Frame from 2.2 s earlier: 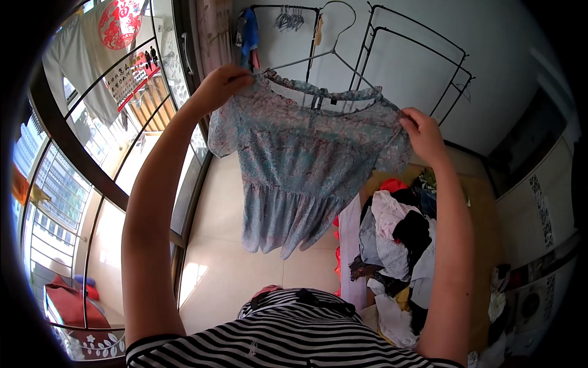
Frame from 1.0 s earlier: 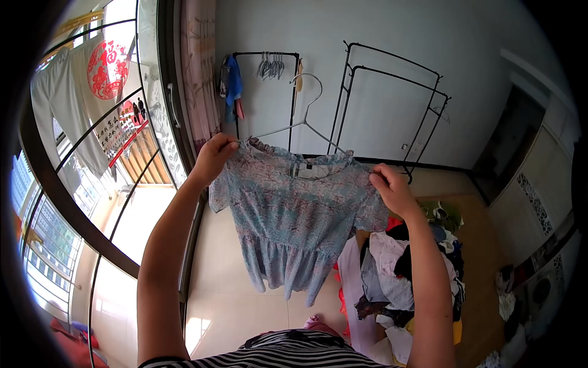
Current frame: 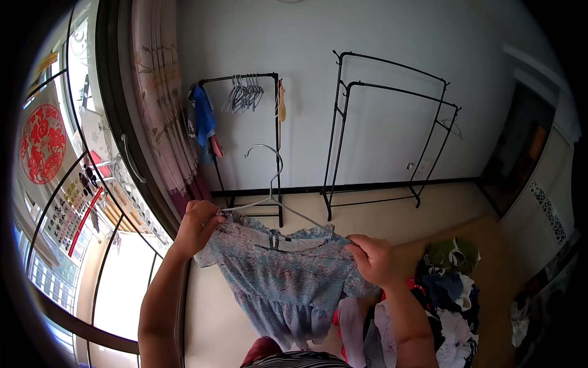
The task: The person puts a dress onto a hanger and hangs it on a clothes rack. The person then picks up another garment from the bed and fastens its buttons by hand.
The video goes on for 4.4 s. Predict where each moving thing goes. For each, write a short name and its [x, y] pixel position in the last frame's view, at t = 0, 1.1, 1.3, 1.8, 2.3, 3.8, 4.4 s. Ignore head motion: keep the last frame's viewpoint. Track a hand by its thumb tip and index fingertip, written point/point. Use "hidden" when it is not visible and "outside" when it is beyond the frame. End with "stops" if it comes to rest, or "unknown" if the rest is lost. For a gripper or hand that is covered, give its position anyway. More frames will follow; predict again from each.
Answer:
blue-grey floral dress: [283, 281] [363, 209] [375, 207] [399, 205] [420, 193] [415, 161] [414, 133]
pale wire hanger: [271, 200] [389, 111] [403, 110] [425, 112] [437, 109] [437, 104] [439, 86]
left hand: [221, 221]/[217, 214] [283, 175]/[285, 175] [309, 165]/[310, 166] [357, 159]/[358, 161] [387, 120]/[389, 121] [400, 89]/[400, 91] [394, 85]/[392, 86]
right hand: [348, 247]/[350, 241] [406, 151]/[407, 153] [417, 149]/[418, 152] [434, 146]/[435, 149] [443, 135]/[444, 138] [445, 119]/[445, 120] [445, 101]/[445, 102]

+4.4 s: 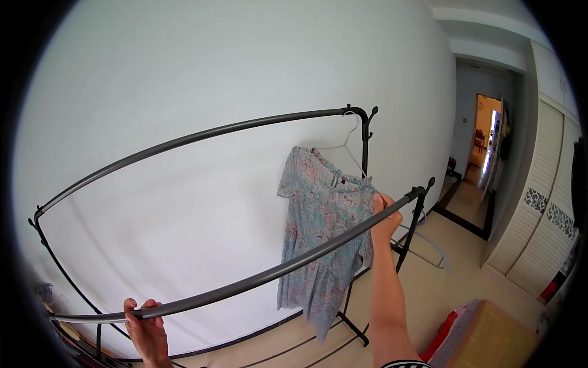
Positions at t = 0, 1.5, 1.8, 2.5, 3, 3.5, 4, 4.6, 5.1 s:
blue-grey floral dress: [323, 235] [351, 233] [344, 239] stops
pale wire hanger: [345, 145] [344, 133] [344, 133] [344, 133] [344, 133] hidden hidden hidden hidden
left hand: [123, 312]/[130, 303] [120, 324]/[121, 302] [168, 330]/[174, 313] outside unknown
right hand: [378, 196]/[378, 196] [370, 197]/[392, 191] [378, 233]/[403, 220] outside outside unknown

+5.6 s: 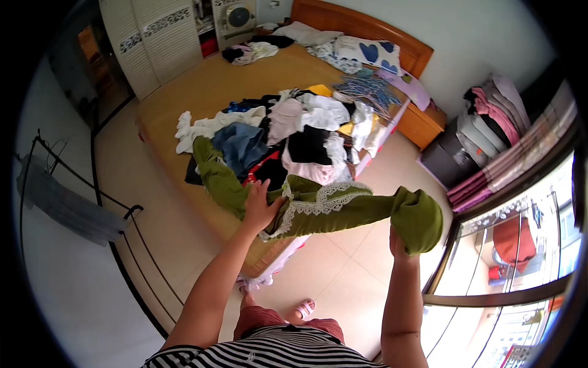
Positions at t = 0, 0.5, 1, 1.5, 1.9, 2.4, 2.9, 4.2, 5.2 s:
green lace-trimmed garment: [317, 207] [449, 270] [469, 234] [475, 193] [470, 166] [457, 144] [418, 90] [345, 96] [339, 105]
left hand: [281, 201]/[267, 182] [417, 274]/[416, 272] [438, 258]/[446, 245] [452, 169]/[456, 169] [455, 117]/[457, 121] [447, 94]/[448, 95] [390, 37]/[394, 42] [327, 59]/[330, 59] [325, 78]/[327, 81]
right hand: [393, 206]/[396, 200] [502, 247]/[502, 228] [513, 209]/[517, 196] [527, 181]/[527, 176] [524, 166]/[524, 163] [508, 139]/[509, 136] [474, 73]/[475, 70] [348, 62]/[344, 61] [347, 74]/[346, 76]

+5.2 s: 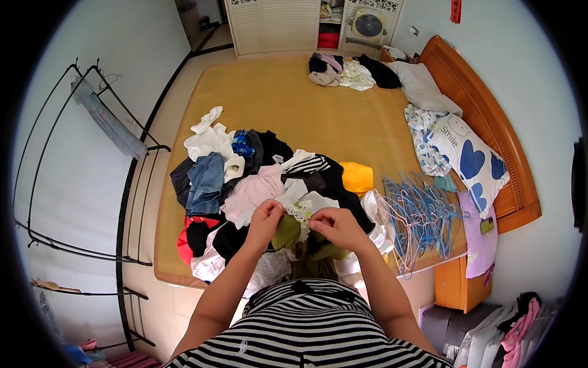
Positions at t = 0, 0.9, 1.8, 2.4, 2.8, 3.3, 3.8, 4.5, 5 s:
green lace-trimmed garment: [301, 241] [310, 250] [311, 253] [309, 254] [309, 254] [313, 251] [315, 250] [317, 248] [322, 244]
left hand: [280, 204]/[282, 210] [308, 217]/[309, 215] [313, 240]/[313, 225] [310, 240]/[313, 228] [314, 238]/[316, 228] [317, 231]/[317, 225] [317, 226]/[317, 222] [316, 221]/[316, 220] [318, 210]/[323, 211]
right hand: [314, 227]/[315, 224] [320, 232]/[323, 225] [322, 235]/[321, 230] [319, 239]/[320, 234] [322, 239]/[323, 233] [325, 234]/[327, 227] [328, 229]/[332, 225] [327, 227]/[330, 223] [340, 212]/[341, 211]

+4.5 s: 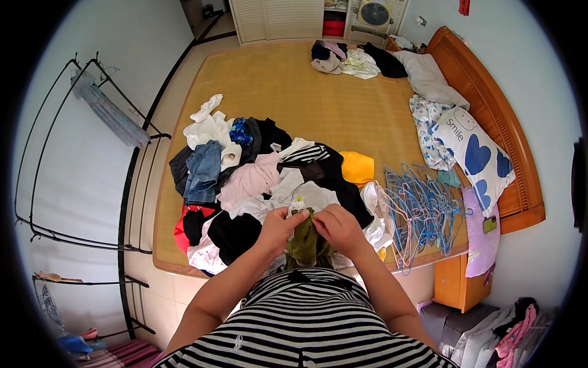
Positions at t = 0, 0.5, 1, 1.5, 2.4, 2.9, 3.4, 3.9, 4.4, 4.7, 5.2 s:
green lace-trimmed garment: [306, 243] [311, 239] [312, 240] [309, 242] [309, 229] [314, 233] [310, 220] [304, 210] stops
left hand: [306, 214]/[306, 213] [307, 203]/[313, 204] [317, 221]/[317, 214] [310, 216]/[313, 211] [283, 192]/[281, 195] [289, 178]/[290, 173] [283, 160]/[287, 154] [254, 142]/[257, 133] [256, 144]/[259, 139] [256, 148]/[259, 143] [266, 155]/[268, 152]
right hand: [317, 221]/[320, 217] [331, 206]/[332, 205] [334, 205]/[330, 195] [322, 216]/[322, 213] [346, 198]/[345, 193] [342, 204]/[340, 201] [343, 187]/[340, 186] [370, 183]/[367, 183] [362, 172]/[361, 172] [359, 172]/[357, 172] [351, 173]/[349, 171]

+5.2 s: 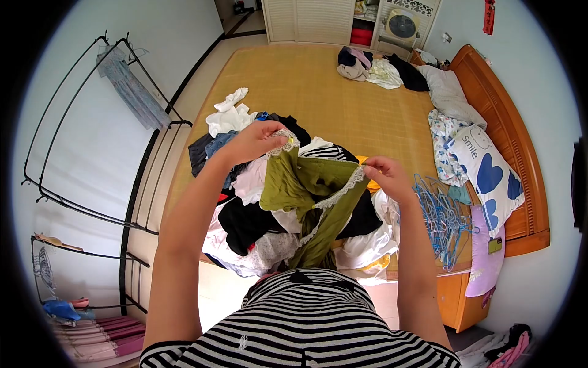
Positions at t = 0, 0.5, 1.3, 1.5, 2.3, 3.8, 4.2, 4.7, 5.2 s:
green lace-trimmed garment: [314, 198] [314, 213] [316, 222] [317, 224] [317, 227] [315, 227] [311, 219] [316, 209] [307, 213]
left hand: [288, 141]/[290, 140] [308, 163]/[309, 164] [316, 188]/[315, 183] [319, 196]/[318, 189] [318, 198]/[319, 193] [285, 216]/[284, 207] [284, 196]/[281, 185] [284, 187]/[279, 176] [317, 177]/[290, 176]
right hand: [365, 169]/[363, 168] [326, 171]/[326, 169] [327, 188]/[330, 182] [328, 196]/[330, 189] [328, 200]/[328, 195] [351, 212]/[347, 201] [340, 224]/[345, 206] [350, 190]/[362, 184] [314, 203]/[328, 194]

